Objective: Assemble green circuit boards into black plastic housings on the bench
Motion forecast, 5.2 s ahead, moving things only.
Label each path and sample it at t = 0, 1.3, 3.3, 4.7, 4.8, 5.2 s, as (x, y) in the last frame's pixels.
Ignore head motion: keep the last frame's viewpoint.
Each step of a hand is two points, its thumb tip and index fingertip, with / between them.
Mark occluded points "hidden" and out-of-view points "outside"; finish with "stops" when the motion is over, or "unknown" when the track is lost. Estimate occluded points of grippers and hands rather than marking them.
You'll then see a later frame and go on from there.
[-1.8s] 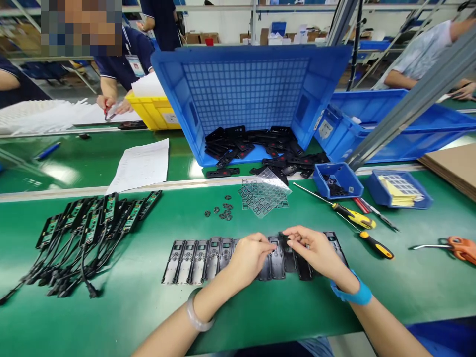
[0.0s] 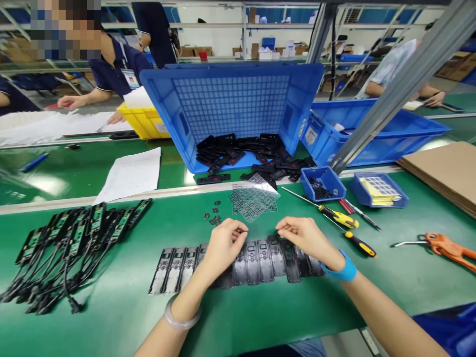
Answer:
left hand: (243, 233)/(248, 233) (188, 222)/(192, 220) unknown
right hand: (278, 231)/(276, 234) (226, 227)/(224, 230) unknown

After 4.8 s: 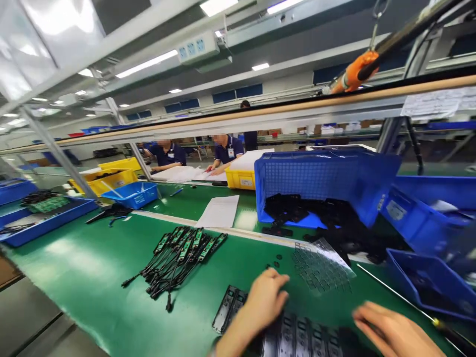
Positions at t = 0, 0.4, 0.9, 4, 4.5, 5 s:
small black button piece: hidden (276, 269) (330, 285) hidden hidden hidden
left hand: (284, 297)/(289, 280) (247, 272)/(253, 263) (279, 292)/(284, 285) (362, 340)/(362, 332) unknown
right hand: (346, 316)/(346, 324) (279, 275)/(277, 272) (334, 286)/(327, 285) (361, 354)/(331, 320) unknown

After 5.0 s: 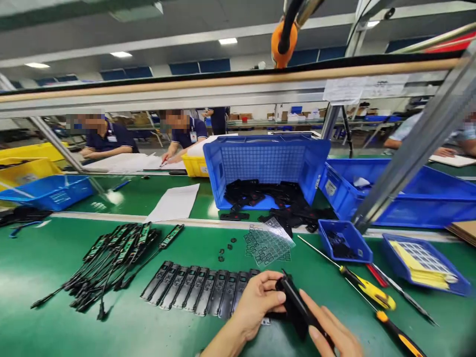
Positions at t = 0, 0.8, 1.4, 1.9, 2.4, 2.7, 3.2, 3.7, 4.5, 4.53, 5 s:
green circuit board in black shell with cable: hidden (282, 306) (281, 301) (336, 299) stops
green circuit board in black shell with cable: (171, 237) (171, 237) (171, 237) (173, 237) (237, 249) (335, 312) (304, 306) (299, 301) (292, 293) (292, 293) (283, 304)
black plastic housing cover: (290, 309) (279, 310) (280, 297) (336, 297) stops
black plastic housing cover: hidden (290, 291) (290, 291) (290, 291) (290, 291) (291, 299) (293, 315) (278, 312) (281, 329) (281, 329) (278, 309)
left hand: (289, 296)/(284, 279) (274, 287)/(273, 277) (275, 287)/(272, 274) (188, 247)/(190, 237) (226, 261)/(226, 242) (286, 283)/(295, 272) (291, 302)/(288, 281) (271, 287)/(278, 282) (275, 301)/(282, 295) (275, 301)/(281, 296) (272, 297)/(276, 283)

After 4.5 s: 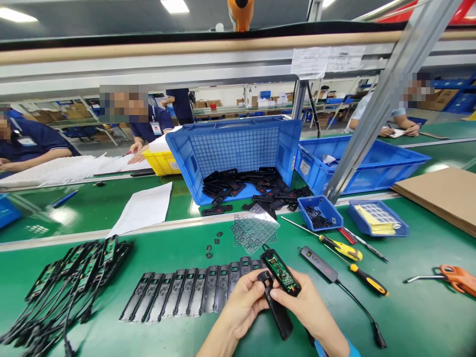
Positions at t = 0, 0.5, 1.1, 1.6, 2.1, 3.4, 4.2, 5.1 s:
green circuit board in black shell with cable: (281, 271) (274, 282) (271, 284) (269, 285) (266, 281) (308, 268) stops
green circuit board in black shell with cable: hidden hidden hidden hidden hidden (153, 234) (295, 270) (264, 284)
black plastic housing cover: (276, 305) (271, 288) (270, 288) (269, 289) (267, 278) (308, 266) stops
black plastic housing cover: (267, 266) (267, 266) (267, 266) (267, 266) (267, 266) (267, 266) (271, 277) (261, 290)
left hand: (267, 284)/(272, 276) (264, 281)/(266, 266) (260, 275)/(260, 259) (258, 271)/(258, 264) (259, 272)/(250, 252) (147, 254)/(149, 245) (269, 269)/(268, 255) (253, 275)/(252, 262)
right hand: (269, 290)/(275, 289) (283, 295)/(271, 269) (274, 299)/(265, 273) (278, 294)/(273, 286) (277, 300)/(265, 284) (269, 312)/(260, 293) (310, 286)/(295, 268) (270, 298)/(265, 287)

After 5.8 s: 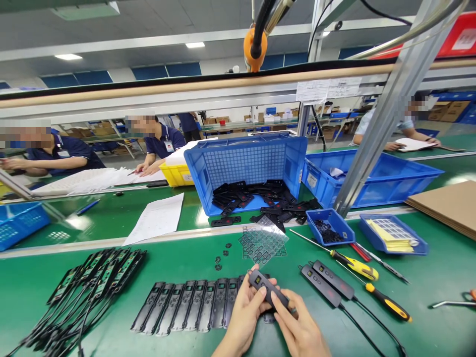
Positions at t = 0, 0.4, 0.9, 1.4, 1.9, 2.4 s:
green circuit board in black shell with cable: (269, 293) (270, 297) (309, 289) stops
green circuit board in black shell with cable: hidden hidden (117, 269) (198, 269) (301, 298) (277, 303)
black plastic housing cover: (269, 290) (269, 294) (309, 287) stops
black plastic housing cover: (264, 297) (264, 297) (264, 297) (264, 297) (270, 297) (271, 310)
left hand: (265, 285)/(259, 267) (268, 290)/(263, 270) (142, 275)/(142, 260) (191, 287)/(189, 264) (264, 281)/(273, 268) (265, 296)/(263, 278)

